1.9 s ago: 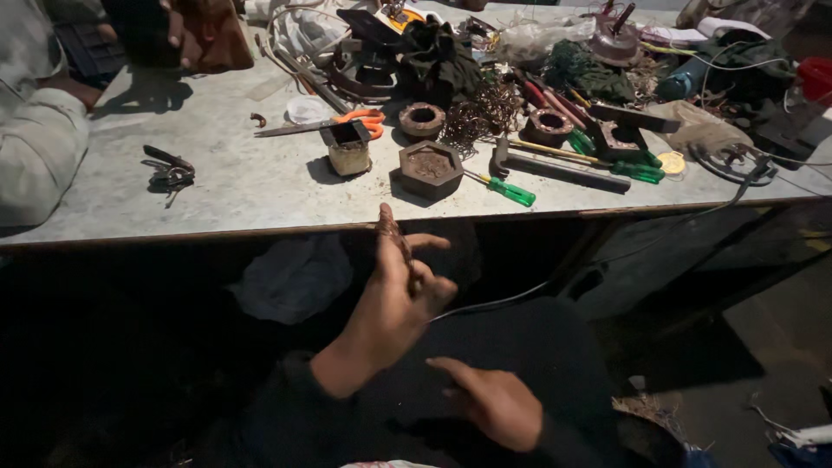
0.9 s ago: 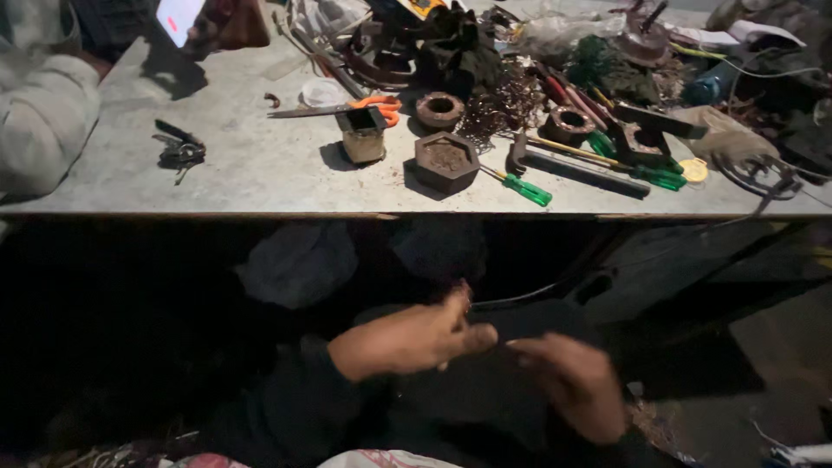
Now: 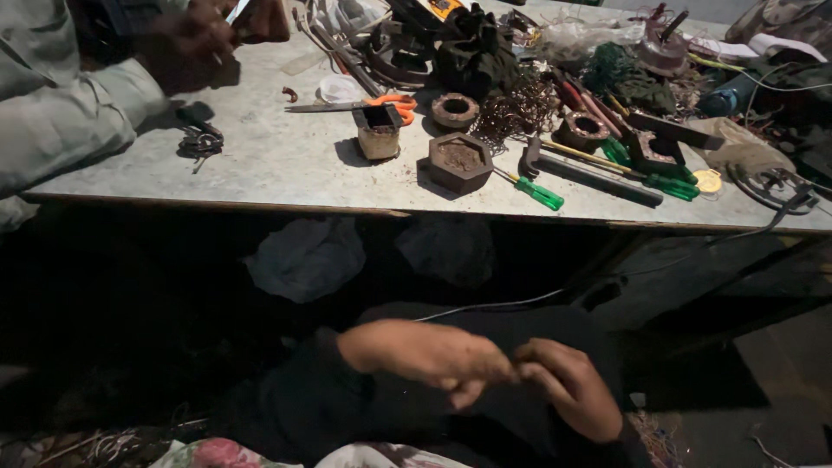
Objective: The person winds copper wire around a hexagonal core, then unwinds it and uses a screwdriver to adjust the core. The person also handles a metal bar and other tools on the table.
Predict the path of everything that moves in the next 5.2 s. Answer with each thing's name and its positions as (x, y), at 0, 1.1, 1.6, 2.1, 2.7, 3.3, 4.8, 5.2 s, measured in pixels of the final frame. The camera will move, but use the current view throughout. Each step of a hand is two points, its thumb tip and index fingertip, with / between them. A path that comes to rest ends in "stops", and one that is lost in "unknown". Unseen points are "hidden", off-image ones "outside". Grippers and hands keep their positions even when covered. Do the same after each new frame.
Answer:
coil of copper wire: (501, 369) (445, 261) (461, 347) (430, 337) (439, 270) (442, 265) (459, 374) (479, 316)
left hand: (501, 365)/(505, 385) (401, 264)/(466, 209) (477, 378)/(466, 355) (430, 355)/(424, 372) (444, 275)/(442, 297) (453, 277)/(454, 288) (472, 366)/(479, 378) (474, 324)/(483, 343)
right hand: (527, 364)/(516, 353) (480, 372)/(468, 327) (482, 368)/(482, 345) (482, 342)/(490, 311) (520, 329)/(530, 312) (534, 344)/(540, 331) (552, 302)/(550, 303) (627, 317)/(647, 282)

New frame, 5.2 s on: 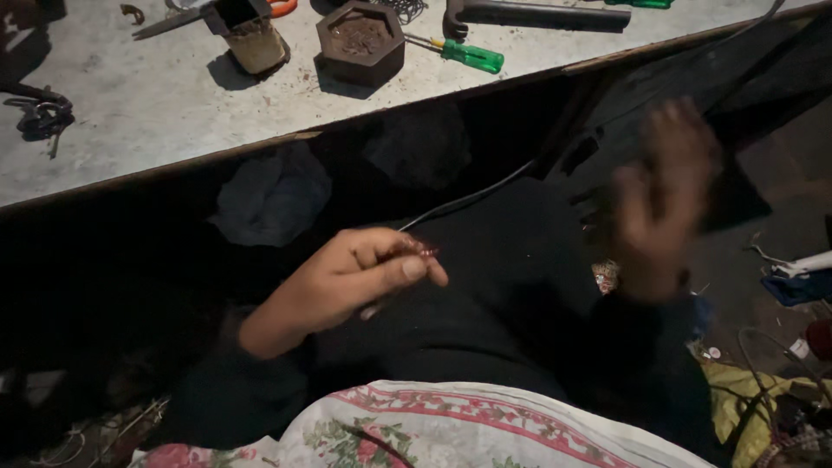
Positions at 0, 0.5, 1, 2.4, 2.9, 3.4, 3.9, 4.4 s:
coil of copper wire: (421, 250) (301, 155) (443, 281) (334, 253) (290, 171) (368, 209) (341, 186) (300, 175)
left hand: (413, 264)/(435, 278) (182, 176)/(297, 132) (344, 251)/(461, 312) (307, 242)/(323, 266) (224, 168)/(266, 195) (328, 198)/(357, 237) (293, 183)/(334, 220) (268, 160)/(306, 185)
right hand: (621, 191)/(643, 140) (484, 272)/(452, 237) (506, 236)/(488, 237) (420, 292)/(400, 255) (483, 201)/(461, 199) (614, 153)/(589, 153) (564, 169)/(543, 164) (719, 301)/(694, 300)

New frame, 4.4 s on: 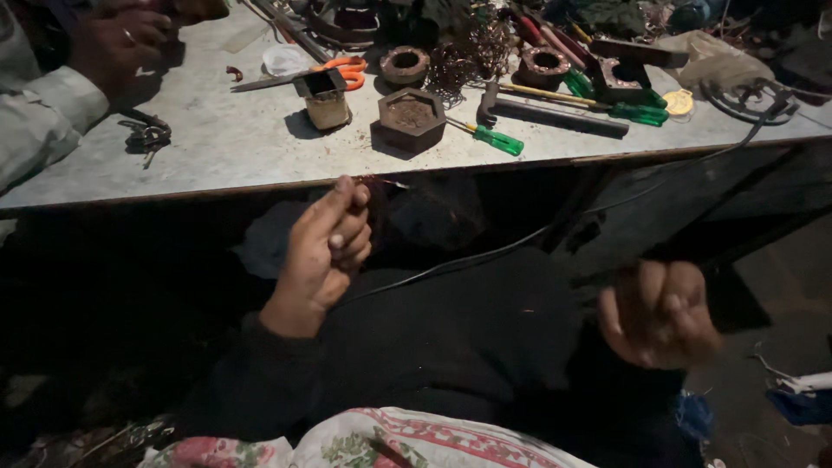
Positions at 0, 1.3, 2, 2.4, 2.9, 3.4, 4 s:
coil of copper wire: (368, 189) (393, 217) (381, 188) (393, 203) (406, 216) (405, 219) (374, 193)
left hand: (340, 179)/(363, 202) (398, 218)/(402, 244) (388, 193)/(394, 212) (397, 208)/(397, 210) (410, 226)/(404, 239) (407, 222)/(407, 241) (376, 198)/(383, 216)
right hand: (676, 322)/(656, 315) (601, 314)/(675, 231) (578, 300)/(566, 235) (637, 258)/(609, 221) (618, 249)/(628, 226) (729, 319)/(697, 349) (518, 327)/(501, 285)

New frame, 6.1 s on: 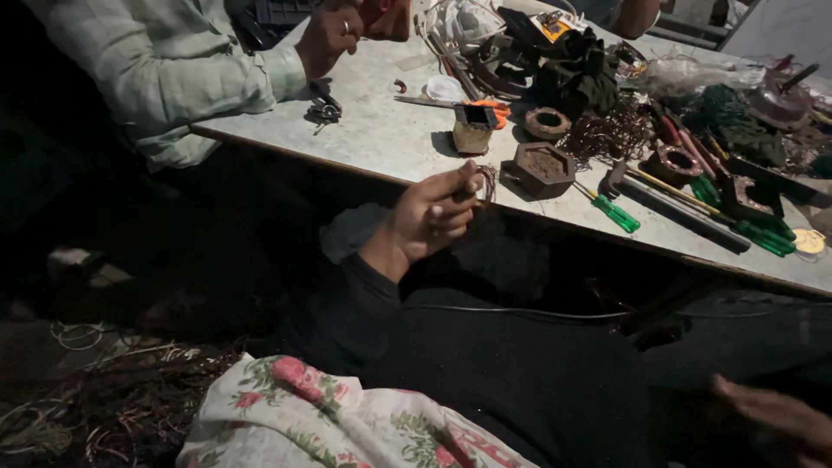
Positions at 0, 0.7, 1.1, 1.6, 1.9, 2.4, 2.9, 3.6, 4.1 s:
coil of copper wire: (484, 185) (422, 145) (276, 107) (483, 289) (420, 155) (475, 324) (487, 223) (420, 174) (512, 378)
left hand: (468, 171)/(474, 196) (382, 113)/(391, 136) (239, 90)/(277, 90) (491, 285)/(474, 309) (313, 141)/(429, 174) (465, 298)/(482, 328) (514, 239)/(506, 213) (461, 208)/(449, 148) (505, 396)/(506, 406)
right hand: (747, 441)/(766, 384) (714, 330)/(686, 319) (603, 307)/(579, 301) (633, 311)/(599, 311) (704, 351)/(660, 346) (805, 419)/(779, 395) (555, 443)/(536, 423) (535, 373)/(521, 348) (650, 364)/(630, 329)

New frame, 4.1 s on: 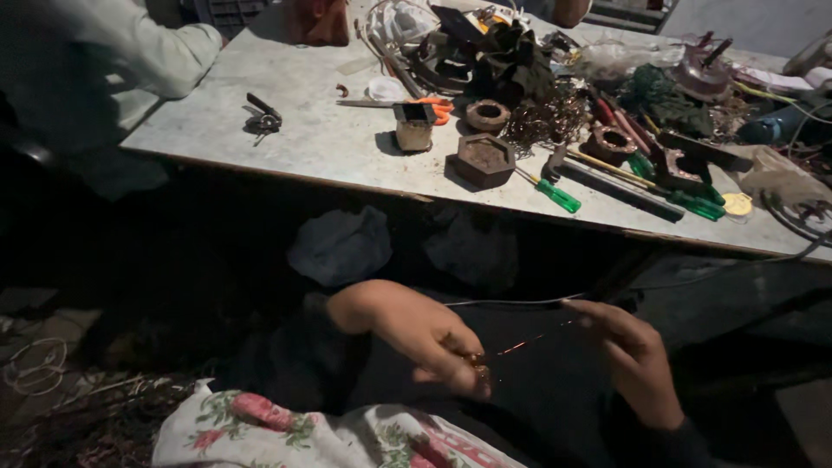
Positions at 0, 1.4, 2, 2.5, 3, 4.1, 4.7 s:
coil of copper wire: (476, 365) (502, 329) (445, 217) (418, 245) (455, 222) (428, 230) (455, 241)
left hand: (466, 383)/(471, 393) (507, 348)/(490, 344) (344, 232)/(465, 234) (446, 291)/(421, 260) (432, 235)/(478, 208) (437, 244)/(451, 189) (437, 228)/(457, 249)
right hand: (603, 336)/(582, 305) (635, 346)/(613, 317) (541, 327)/(530, 316) (605, 330)/(579, 299) (503, 351)/(492, 330) (524, 373)/(507, 360) (531, 362)/(536, 303)

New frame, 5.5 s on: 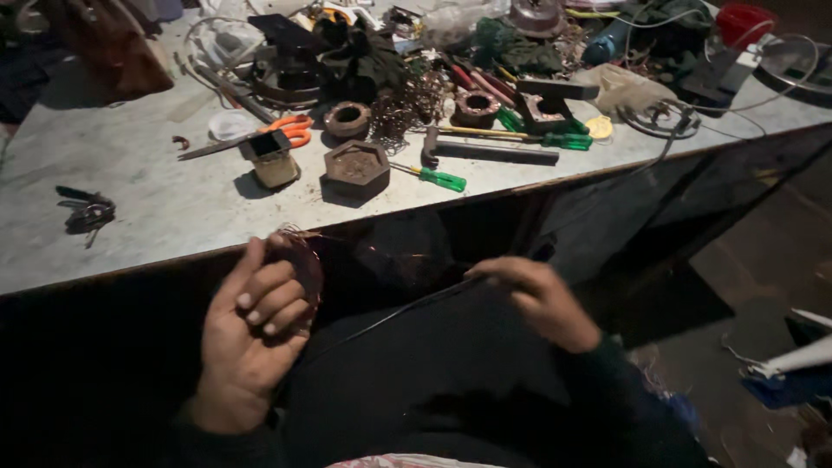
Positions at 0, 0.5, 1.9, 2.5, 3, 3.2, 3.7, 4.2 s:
coil of copper wire: (302, 260) (252, 267) (358, 265) (315, 252) (347, 261) (320, 245) (321, 259) (379, 281)
left hand: (247, 244)/(269, 243) (160, 257)/(214, 247) (389, 290)/(371, 244) (324, 326)/(315, 220) (245, 281)/(362, 243) (334, 270)/(352, 227) (262, 259)/(325, 255) (402, 321)/(387, 285)
right hand: (518, 298)/(480, 267) (683, 233)/(669, 196) (460, 379)/(432, 358) (434, 364)/(407, 334) (450, 346)/(439, 325) (454, 372)/(438, 351) (493, 297)/(465, 320) (505, 355)/(483, 340)

